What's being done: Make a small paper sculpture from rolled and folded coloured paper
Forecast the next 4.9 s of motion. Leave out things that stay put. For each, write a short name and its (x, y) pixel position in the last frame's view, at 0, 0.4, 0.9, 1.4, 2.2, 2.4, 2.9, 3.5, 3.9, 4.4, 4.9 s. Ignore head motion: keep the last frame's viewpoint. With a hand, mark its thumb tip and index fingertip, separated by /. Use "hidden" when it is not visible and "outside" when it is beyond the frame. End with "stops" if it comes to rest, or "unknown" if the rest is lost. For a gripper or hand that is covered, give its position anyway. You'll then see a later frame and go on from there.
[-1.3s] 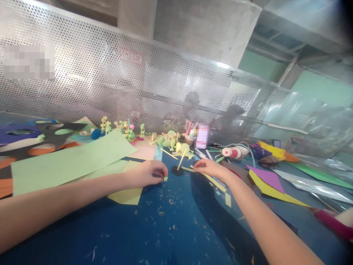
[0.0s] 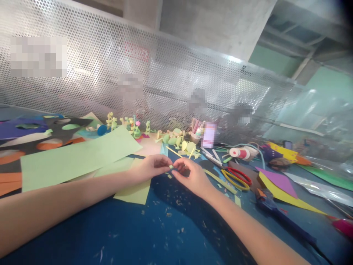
right hand: (175, 172)/(174, 167) (176, 170)/(174, 169) (176, 170)/(175, 170) (176, 172)/(175, 175) (177, 170)/(175, 169) (177, 170)/(176, 168) (177, 175)/(176, 176) (177, 169)/(176, 168) (176, 172)/(175, 172) stops

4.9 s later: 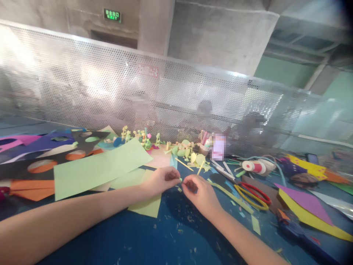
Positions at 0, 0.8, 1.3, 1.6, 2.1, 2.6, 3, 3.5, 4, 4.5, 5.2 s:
small green paper piece: (181, 180) (178, 187) stops
rolled yellow paper stem on black disc: (200, 169) (200, 169) (200, 169) (200, 169) (200, 170) (195, 171) (197, 180) (196, 174) (196, 177) stops
long pale yellow paper strip: (232, 196) (232, 196) (232, 196) (232, 196) (232, 196) (232, 196) (232, 196) (232, 196) (232, 196) (232, 196) (222, 183)
dark blue hot glue gun: (298, 234) (298, 234) (298, 234) (298, 234) (297, 231) (304, 220) (311, 210) (298, 176) (267, 201) (234, 182) (226, 166)
bright yellow triangular paper sheet: (304, 215) (304, 215) (304, 215) (304, 215) (304, 215) (304, 215) (290, 208) (289, 225) (267, 209) (309, 218) (309, 218)
left hand: (180, 182)/(180, 180) (171, 170)/(173, 178) (189, 177)/(186, 177) (200, 184)/(195, 172) (206, 173)/(203, 165) (199, 168)/(199, 168) (197, 175)/(199, 177) (195, 173)/(196, 172) (194, 173)/(193, 166) (219, 214)/(210, 217) (193, 163)/(192, 166)
right hand: (186, 185)/(185, 187) (226, 166)/(231, 175) (242, 173)/(250, 183) (297, 211)/(322, 224) (305, 240)/(303, 239) unknown

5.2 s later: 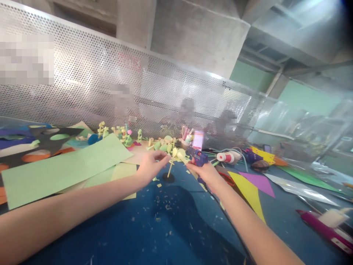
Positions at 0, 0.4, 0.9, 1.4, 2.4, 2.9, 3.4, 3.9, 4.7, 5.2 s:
long pale yellow paper strip: (193, 172) (185, 169) (177, 178) (176, 176) (176, 176) (177, 176) (177, 177) (183, 183) (192, 181) (191, 183)
dark blue hot glue gun: (199, 158) (195, 156) (195, 161) (194, 163) (194, 163) (199, 158) (220, 190) stops
left hand: (170, 157)/(170, 160) (176, 156)/(179, 159) (172, 154)/(174, 155) (171, 154)/(173, 156) (171, 154)/(173, 157) (170, 154)/(172, 157) (168, 156)/(171, 157) (172, 163)/(175, 163) (176, 165)/(176, 165) (176, 167)/(176, 166)
right hand: (186, 163)/(191, 164) (187, 162)/(187, 161) (190, 164)/(193, 175) (187, 167)/(188, 175) (186, 167)/(187, 176) (193, 163)/(191, 168) (226, 198)/(225, 192) (176, 160)/(175, 159) (180, 162)/(178, 162) (178, 164)/(177, 163)

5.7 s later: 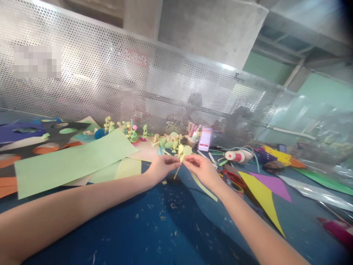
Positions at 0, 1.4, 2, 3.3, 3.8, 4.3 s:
long pale yellow paper strip: (199, 183) (197, 184) (195, 185) (196, 185) (191, 186) (187, 186)
left hand: (183, 164)/(182, 164) (180, 164)/(180, 164) (181, 166)/(181, 168) (180, 165)/(180, 160) (178, 162)/(180, 159) (178, 171)/(181, 167)
right hand: (184, 162)/(183, 160) (183, 162)/(182, 163) (183, 162)/(183, 163) (212, 154)/(209, 157) (211, 170)/(209, 168) (189, 179)/(181, 178)

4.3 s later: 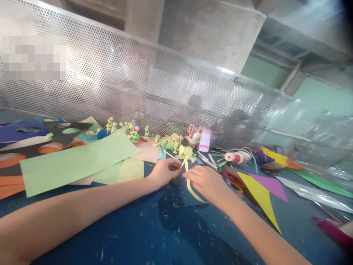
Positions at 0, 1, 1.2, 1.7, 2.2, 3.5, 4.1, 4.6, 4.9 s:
rolled yellow paper stem on black disc: (181, 166) (188, 179) (188, 177) (189, 173) (191, 176) (178, 163) (183, 168) (201, 190) (196, 173)
long pale yellow paper strip: (189, 185) (167, 180) (170, 170) (170, 166) (176, 166) (190, 177) (177, 175) (192, 172) (194, 172)
left hand: (181, 171)/(183, 168) (184, 182)/(188, 183) (186, 180)/(190, 181) (188, 178)/(192, 183) (189, 181)/(191, 188) (177, 165)/(180, 167) (183, 171)/(185, 172) (189, 185)/(193, 188) (188, 181)/(190, 173)
right hand: (191, 179)/(184, 178) (181, 172)/(182, 174) (180, 158)/(182, 167) (191, 165)/(182, 158) (192, 169)/(184, 156) (197, 175)/(184, 174) (182, 177)/(177, 180) (192, 172)/(190, 170) (194, 167)/(193, 164)

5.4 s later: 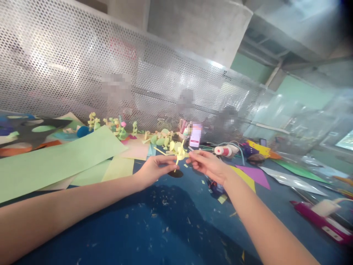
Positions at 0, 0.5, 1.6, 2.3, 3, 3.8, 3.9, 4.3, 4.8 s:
rolled yellow paper stem on black disc: (179, 157) (179, 155) (179, 154) (177, 152) (190, 165) (187, 163) (187, 163) (189, 163) (191, 167)
long pale yellow paper strip: (184, 155) (187, 152) (182, 155) (187, 159) (190, 168) (191, 166) (191, 166) (198, 175) (198, 179)
left hand: (177, 167)/(179, 160) (177, 166)/(179, 159) (179, 164)/(181, 164) (177, 161)/(178, 164) (185, 175)/(190, 170) (187, 172)/(189, 174) (186, 172)/(189, 173) (186, 173)/(188, 174) (186, 177)/(189, 174)
right hand: (190, 154)/(189, 157) (190, 154)/(188, 150) (185, 157)/(185, 159) (234, 198)/(229, 193) (194, 173)/(192, 167) (193, 170)/(193, 175) (193, 171)/(193, 176) (201, 157)/(196, 153) (204, 147)/(192, 153)

